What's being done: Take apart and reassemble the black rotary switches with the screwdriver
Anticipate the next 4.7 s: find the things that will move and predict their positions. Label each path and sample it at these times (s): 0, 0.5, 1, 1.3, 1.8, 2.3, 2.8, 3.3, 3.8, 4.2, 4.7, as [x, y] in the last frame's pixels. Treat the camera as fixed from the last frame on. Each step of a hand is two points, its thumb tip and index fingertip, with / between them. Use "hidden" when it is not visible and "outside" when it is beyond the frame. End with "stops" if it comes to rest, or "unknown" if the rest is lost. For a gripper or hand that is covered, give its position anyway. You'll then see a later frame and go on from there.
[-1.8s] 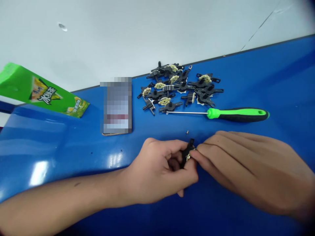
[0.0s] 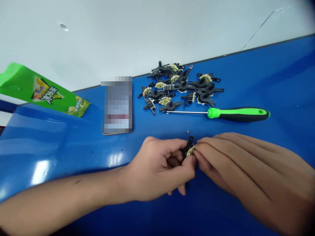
black and brass rotary switch: [189, 149] [189, 149] [180, 139] [180, 137] [184, 139] [185, 138] [186, 137] [178, 135] [176, 134] [178, 133] [186, 136]
left hand: [208, 173]/[189, 173] [210, 160]/[194, 156] [187, 134]/[179, 134] [187, 131]/[179, 134] [193, 134]/[181, 138] [200, 137]/[183, 138] [203, 141]/[182, 134] [198, 134]/[179, 135] [198, 128]/[180, 136] [198, 126]/[178, 134] [202, 132]/[184, 137]
right hand: [214, 171]/[192, 156] [207, 142]/[199, 143] [200, 135]/[191, 138] [202, 140]/[193, 146] [207, 174]/[181, 165] [203, 161]/[188, 151] [201, 159]/[191, 154] [176, 153]/[177, 143] [171, 154]/[172, 142] [178, 157]/[179, 145] [180, 156]/[187, 150]

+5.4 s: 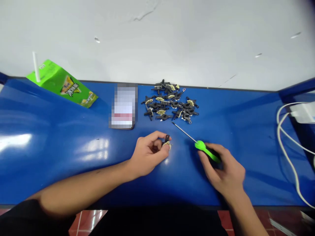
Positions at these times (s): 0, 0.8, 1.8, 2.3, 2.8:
green and black screwdriver: [199, 145] [200, 176] [201, 175] [205, 176] [222, 183]
left hand: [172, 145]/[170, 142] [165, 146]/[169, 143] stops
right hand: [198, 152]/[202, 146] [203, 184]/[201, 176] [204, 184]/[201, 174] [209, 186]/[209, 180] [246, 200]/[244, 185]

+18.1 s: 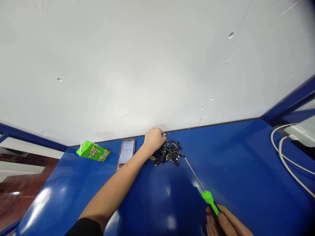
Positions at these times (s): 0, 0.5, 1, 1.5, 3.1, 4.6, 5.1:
green and black screwdriver: hidden hidden [201, 202] [211, 228] [210, 228] [213, 214] [207, 214]
black and brass rotary switch: hidden hidden [154, 170] [154, 188] [154, 192] [157, 191] [156, 190]
left hand: [166, 137]/[162, 132] [166, 134]/[162, 131] [159, 161]/[158, 163] [160, 175]/[160, 184] [160, 178]/[159, 188] [162, 176]/[160, 186] [161, 175]/[159, 186]

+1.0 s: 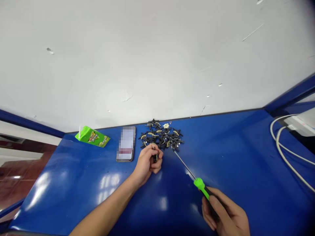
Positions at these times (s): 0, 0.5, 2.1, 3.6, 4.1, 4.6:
green and black screwdriver: [199, 184] [206, 204] [205, 205] [210, 193] [205, 193] [207, 200]
black and brass rotary switch: [155, 155] [156, 171] [156, 175] [159, 174] [158, 173] [157, 171]
left hand: [161, 146]/[159, 149] [162, 160]/[161, 167] [162, 162]/[160, 171] [164, 161]/[161, 170] stops
right hand: [208, 194]/[199, 190] [211, 213]/[211, 204] [209, 211]/[211, 204] [218, 203]/[226, 183] [219, 199]/[223, 180] [213, 198]/[213, 198]

